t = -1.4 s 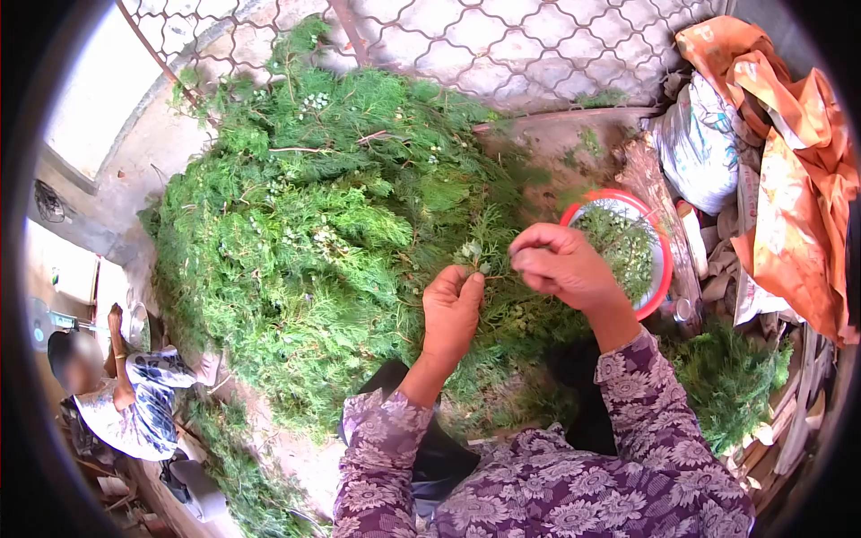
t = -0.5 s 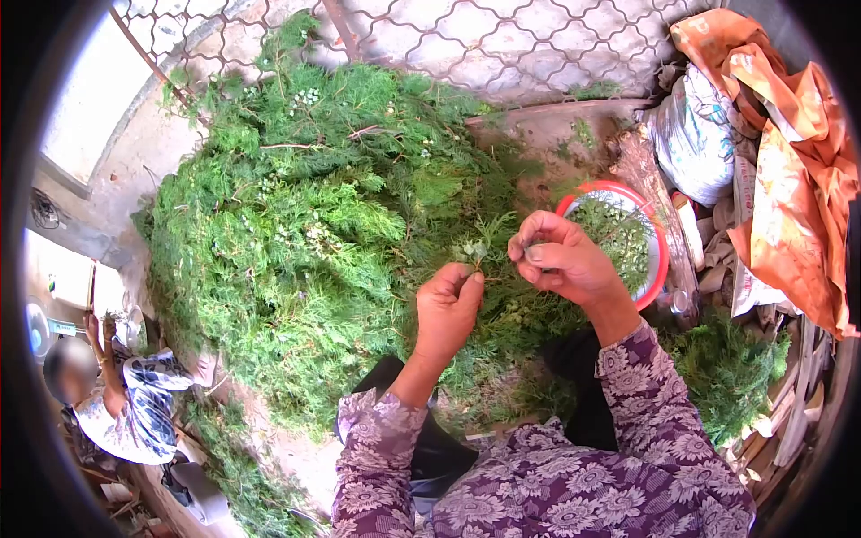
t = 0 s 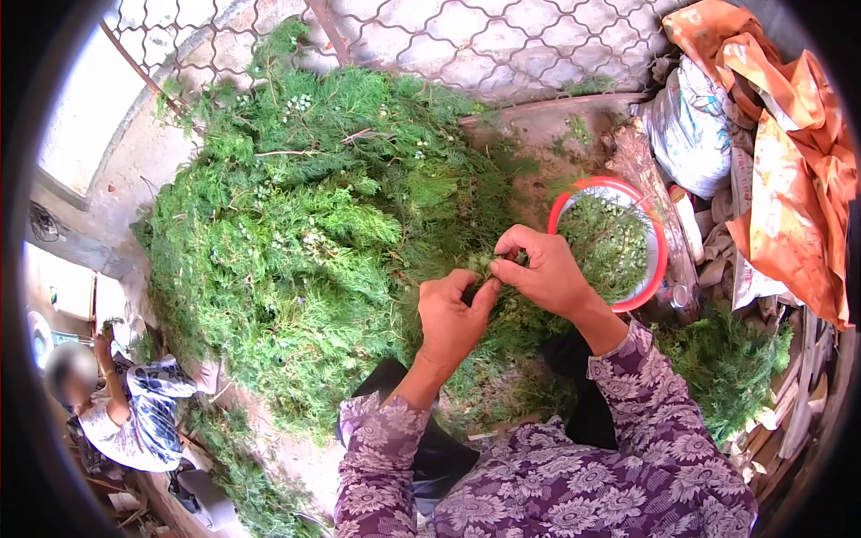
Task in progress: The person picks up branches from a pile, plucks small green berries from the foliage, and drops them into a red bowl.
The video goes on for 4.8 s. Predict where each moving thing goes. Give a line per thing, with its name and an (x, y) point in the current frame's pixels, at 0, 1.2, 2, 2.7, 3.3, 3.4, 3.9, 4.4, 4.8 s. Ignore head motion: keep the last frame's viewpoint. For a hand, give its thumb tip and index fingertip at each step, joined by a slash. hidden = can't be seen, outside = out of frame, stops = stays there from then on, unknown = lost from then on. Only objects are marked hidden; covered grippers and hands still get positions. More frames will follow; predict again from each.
small green cypress sprig: (487, 266) (477, 252) (495, 262) (502, 262) (484, 272) (489, 278) (489, 292) (489, 297) (488, 290)
left hand: (491, 286)/(480, 293) (478, 275)/(486, 274) (494, 281)/(502, 290) (488, 285)/(485, 282) (474, 287)/(478, 274) (481, 293)/(488, 279) (480, 299)/(489, 288) (476, 295)/(481, 290) (485, 297)/(489, 290)
right hand: (498, 266)/(504, 254) (512, 284)/(504, 281) (503, 287)/(507, 271) (509, 281)/(510, 280) (562, 218)/(556, 227) (555, 220)/(551, 231) (510, 276)/(502, 274) (504, 280)/(491, 279) (503, 289)/(493, 281)

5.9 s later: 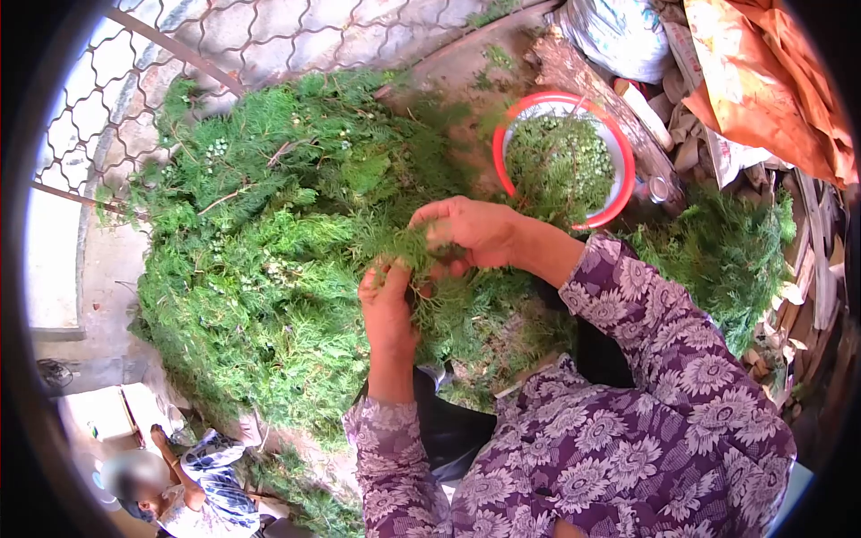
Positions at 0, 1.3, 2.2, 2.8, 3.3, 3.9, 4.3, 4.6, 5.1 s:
small green cypress sprig: (404, 256) (376, 273) (694, 92) hidden hidden hidden hidden hidden hidden
large forked cypress branch: (535, 195) (535, 195) (535, 195) (539, 200) (444, 184) (366, 246) (360, 237) (362, 230) (349, 237)
left hand: (406, 258)/(410, 253) (305, 305)/(309, 289) (383, 243)/(418, 218) (390, 234)/(425, 221) (472, 249)/(472, 246) (348, 243)/(355, 241) (348, 229)/(356, 230) (351, 227)/(357, 230) (307, 240)/(318, 235)
right hand: (421, 241)/(413, 240) (633, 128)/(629, 135) (682, 164)/(681, 153) (575, 147)/(580, 151) (465, 191)/(465, 187) (397, 194)/(399, 188) (399, 265)/(397, 245) (404, 264)/(412, 252) (408, 280)/(399, 279)

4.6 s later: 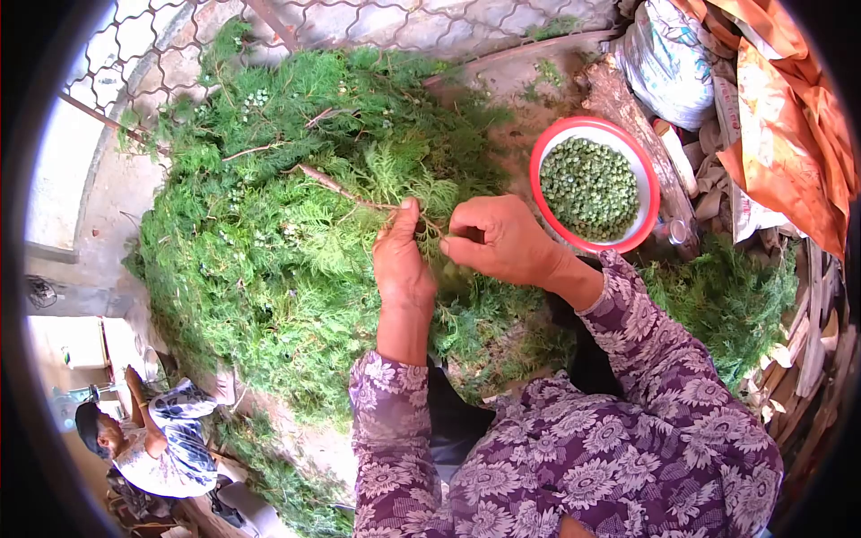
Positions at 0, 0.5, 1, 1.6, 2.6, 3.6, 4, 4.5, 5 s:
large forked cypress branch: (410, 206) (391, 211) (397, 209) (387, 212) (392, 225) (417, 201) (423, 203) (449, 217) (456, 183)
left hand: (406, 200)/(410, 204) (355, 203)/(366, 201) (363, 202)/(376, 201) (349, 207)/(361, 208) (381, 217)/(399, 218) (430, 242)/(433, 242) (441, 258)/(440, 259) (469, 297)/(467, 299) (462, 267)/(442, 245)
right hand: (457, 245)/(466, 236) (468, 261)/(457, 258) (432, 237)/(442, 254) (438, 304)/(435, 307) (464, 188)/(456, 192) (469, 176)/(463, 166) (576, 118)/(588, 97) (476, 213)/(476, 189) (469, 183)/(471, 182)

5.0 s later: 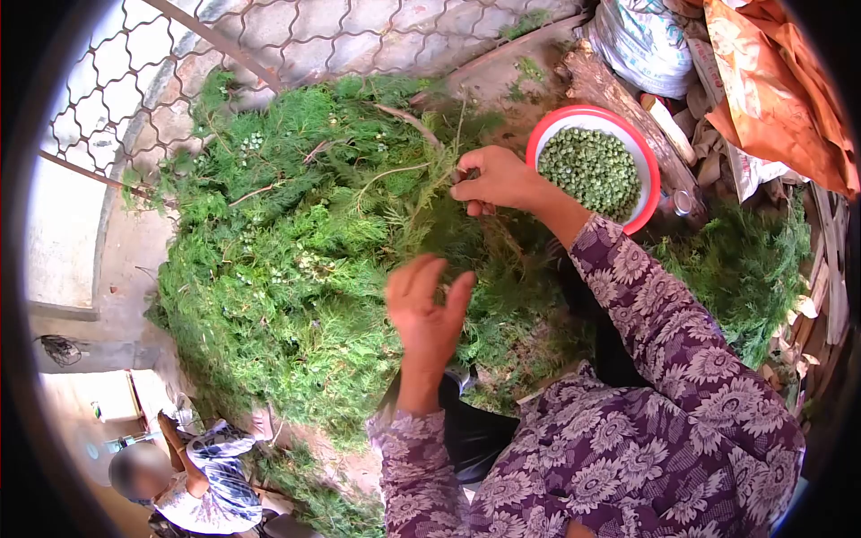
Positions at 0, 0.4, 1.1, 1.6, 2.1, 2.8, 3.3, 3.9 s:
large forked cypress branch: (451, 195) (452, 226) (400, 263) (399, 261) (416, 254) (415, 257) (415, 256) (408, 263)
left hand: (461, 275)/(438, 257) (510, 278)/(507, 283) (397, 254)/(400, 243) (408, 259)/(395, 240) (437, 261)/(429, 246) (447, 270)/(432, 260) (447, 274)/(433, 259) (436, 270)/(422, 258)
right hand: (458, 194)/(460, 192) (441, 210)/(442, 206) (443, 245)/(440, 230) (447, 284)/(433, 270) (459, 256)/(447, 246) (448, 271)/(452, 260) (444, 268)/(455, 269) (454, 223)/(445, 229)

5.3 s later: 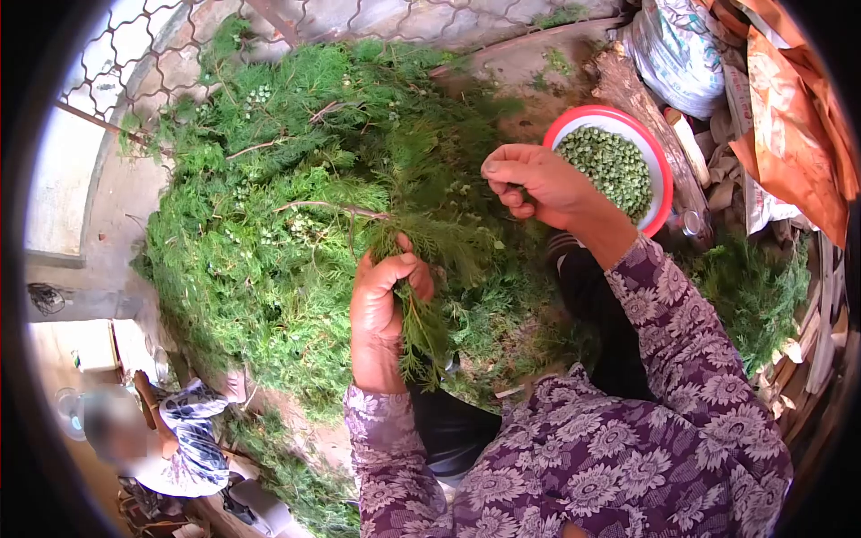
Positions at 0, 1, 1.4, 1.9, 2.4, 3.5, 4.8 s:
large forked cypress branch: (410, 242) (417, 256) (447, 185) (443, 198) (410, 224) (402, 232) (402, 230)
left hand: (408, 256)/(408, 239) (305, 323)/(363, 277) (465, 248)/(457, 234) (486, 243)/(485, 243) (425, 234)/(429, 220) (420, 255)/(421, 236) (401, 249)/(398, 233)
right hand: (489, 168)/(488, 174) (454, 239)/(453, 230) (455, 181)/(467, 195) (451, 175)/(455, 179) (475, 191)/(472, 187) (459, 268)/(460, 252) (475, 268)/(470, 256)

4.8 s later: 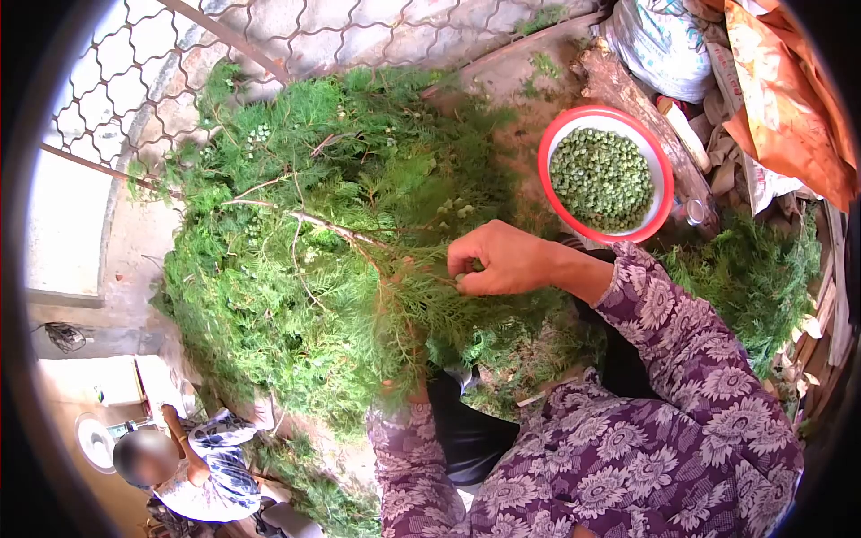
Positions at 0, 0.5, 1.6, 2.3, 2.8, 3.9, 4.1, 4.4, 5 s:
large forked cypress branch: (401, 258) (393, 256) (387, 271) (393, 265) (410, 260) (387, 270) stops
left hand: (403, 276)/(400, 260) (378, 273)/(386, 263) (380, 278)/(393, 267) (394, 271)/(410, 262) (416, 263)/(424, 253) (367, 270)/(382, 257) (368, 270)/(384, 256) (368, 270)/(386, 257) (372, 268)/(392, 256)
right hand: (469, 289)/(466, 278) (524, 210)/(519, 208) (464, 278)/(458, 257) (462, 266)/(467, 255) (486, 260)/(498, 246) (463, 290)/(450, 271) (463, 288)/(450, 268) (463, 281)/(454, 270) (442, 260)/(454, 270)

